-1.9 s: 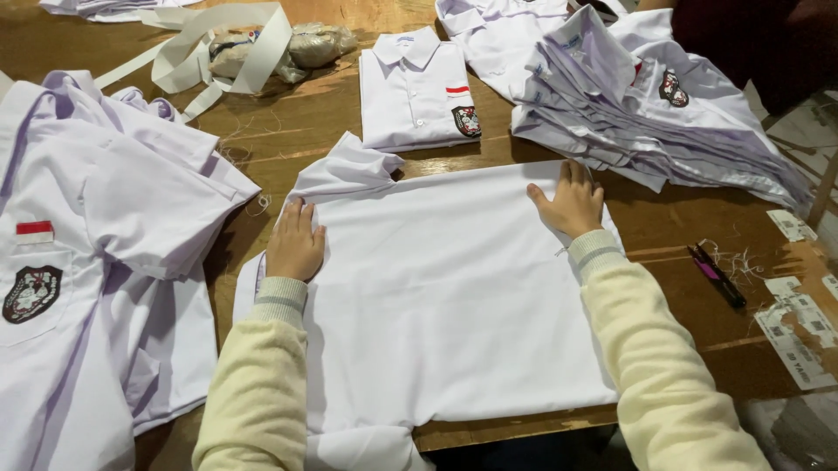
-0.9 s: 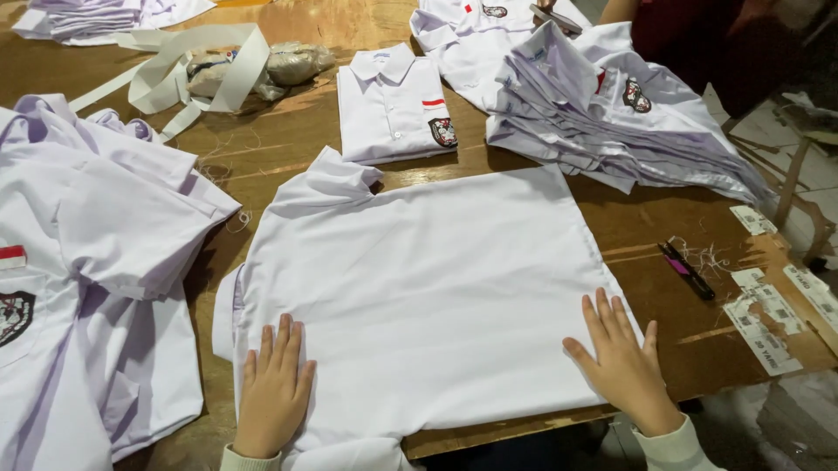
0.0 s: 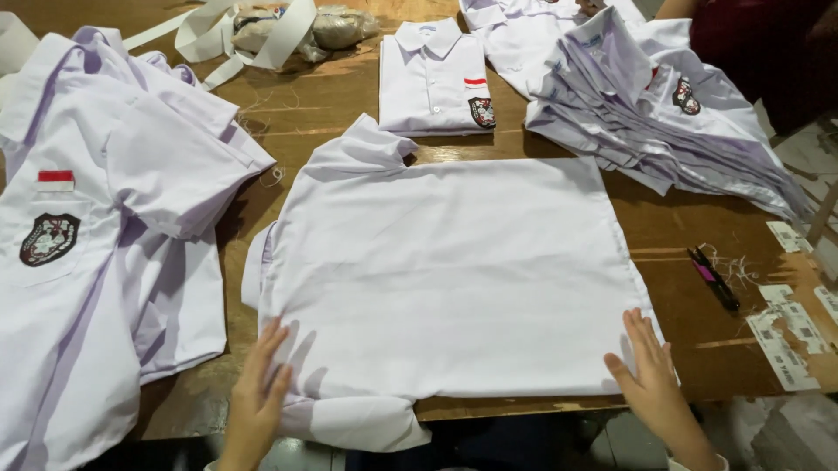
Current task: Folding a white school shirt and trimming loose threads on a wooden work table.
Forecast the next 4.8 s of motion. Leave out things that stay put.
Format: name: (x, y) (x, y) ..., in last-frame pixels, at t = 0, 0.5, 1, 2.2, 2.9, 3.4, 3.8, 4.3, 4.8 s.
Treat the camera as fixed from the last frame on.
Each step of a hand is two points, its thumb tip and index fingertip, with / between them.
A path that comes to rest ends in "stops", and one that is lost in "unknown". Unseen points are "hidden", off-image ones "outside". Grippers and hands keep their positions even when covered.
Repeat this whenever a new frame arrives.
left hand: (286, 370)/(282, 329) (276, 400)/(262, 409) (260, 400)/(245, 405) (251, 426)/(266, 410) (247, 368)/(259, 366) (272, 331)/(269, 341) (278, 352)/(266, 354) (268, 334)/(255, 340) (276, 329)/(260, 339)
right hand: (611, 355)/(632, 313) (656, 369)/(674, 370) (670, 372)/(684, 378) (677, 398)/(659, 374) (680, 343)/(679, 344) (646, 302)/(661, 316) (666, 333)/(666, 327) (663, 312)/(674, 312) (649, 313)/(658, 312)

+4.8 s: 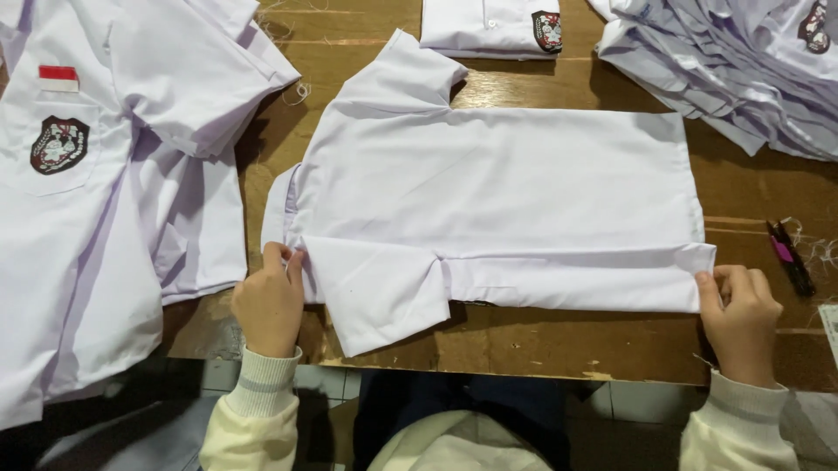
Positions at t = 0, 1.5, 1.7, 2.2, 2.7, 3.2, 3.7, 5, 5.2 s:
left hand: (299, 253)/(283, 262) (330, 219)/(313, 215) (334, 231)/(312, 232) (333, 223)/(305, 224) (413, 275)/(417, 264) (448, 293)/(449, 247) (447, 294)/(450, 248) (391, 274)/(391, 248) (395, 268)/(391, 246)
right hand: (705, 278)/(715, 279) (707, 272)/(714, 266) (704, 262)/(714, 270) (706, 258)/(718, 266) (572, 273)/(584, 248) (458, 316)/(464, 261) (642, 280)/(674, 242) (411, 261)/(408, 244) (410, 256)/(409, 246)

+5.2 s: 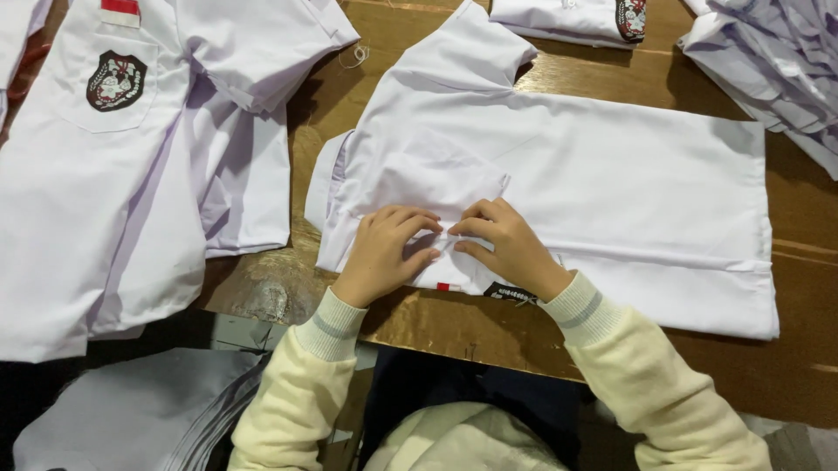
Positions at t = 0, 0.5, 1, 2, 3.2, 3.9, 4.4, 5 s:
left hand: (437, 255)/(436, 232) (439, 244)/(434, 240) (434, 245)/(431, 238) (437, 236)/(427, 232) (416, 244)/(428, 237) (431, 255)/(442, 242) (453, 268)/(467, 242) (446, 260)/(458, 239)
right hand: (455, 245)/(456, 234) (459, 236)/(461, 233) (457, 241)/(453, 235) (475, 235)/(456, 236) (478, 238)/(465, 221) (605, 268)/(594, 248) outside outside

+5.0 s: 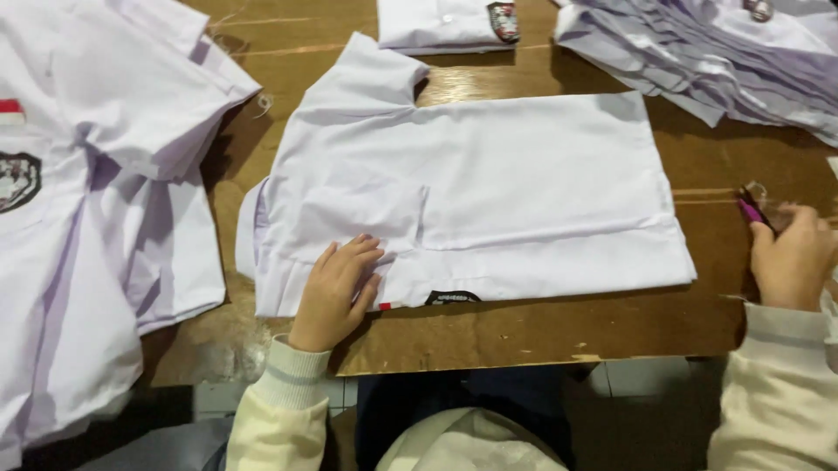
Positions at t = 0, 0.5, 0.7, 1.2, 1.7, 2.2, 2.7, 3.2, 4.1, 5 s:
black and purple thread snips: (756, 215) (674, 201) (629, 194) (393, 215) (417, 213) (408, 232) (398, 236) stops
left hand: (375, 277)/(382, 254) (374, 278)/(379, 266) (377, 280)/(384, 265) (388, 248)/(388, 235) (392, 246)/(383, 239) stops

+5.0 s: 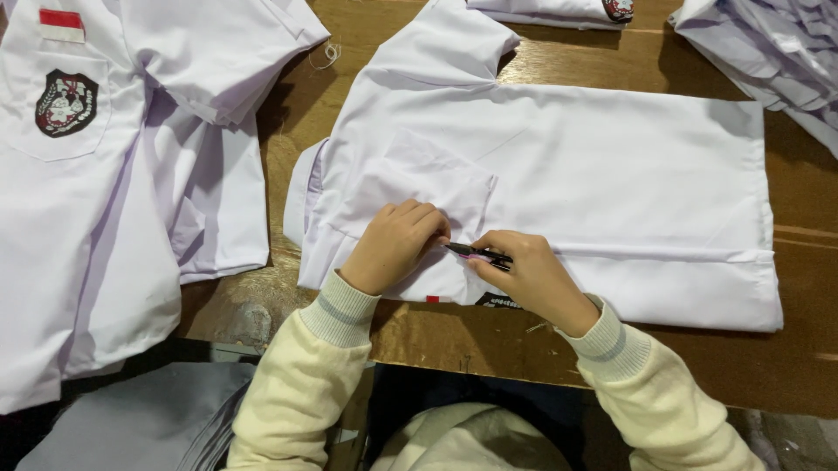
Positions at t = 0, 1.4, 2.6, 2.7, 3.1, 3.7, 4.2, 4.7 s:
black and purple thread snips: (478, 254) (473, 254) (505, 235) (504, 237) (492, 249) (479, 254) stops
right hand: (473, 261)/(470, 249) (467, 263)/(467, 249) (498, 244)/(498, 226) (498, 248)/(496, 228) (480, 258)/(479, 239) (470, 260)/(469, 248) stops

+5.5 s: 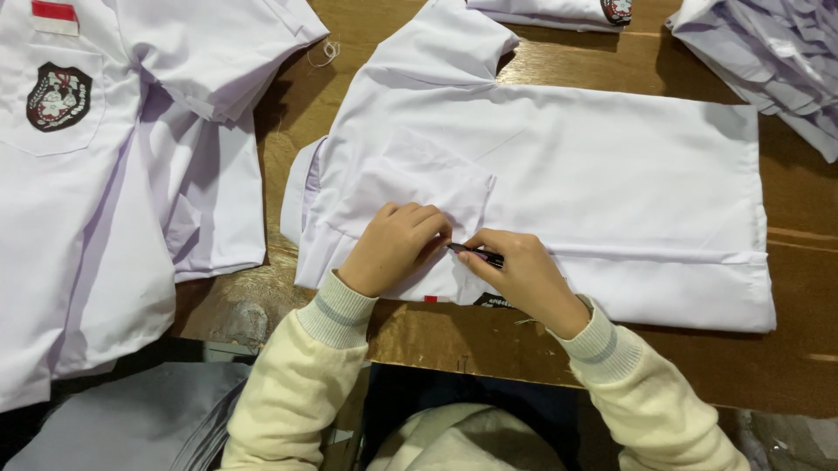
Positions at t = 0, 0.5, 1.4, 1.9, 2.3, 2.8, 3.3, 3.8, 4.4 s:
black and purple thread snips: (477, 254) (508, 233) outside (835, 301) stops
left hand: (443, 241)/(442, 238) (439, 225)/(438, 225) (519, 255)/(513, 256) outside outside (507, 226)/(522, 193) (383, 265)/(377, 218) (375, 266)/(371, 215) (446, 293)/(466, 255)
right hand: (465, 255)/(463, 248) (497, 241)/(499, 225) (808, 288)/(828, 288) outside outside (837, 278)/outside (517, 312)/(505, 262) (671, 297)/(693, 255) (492, 317)/(487, 258)

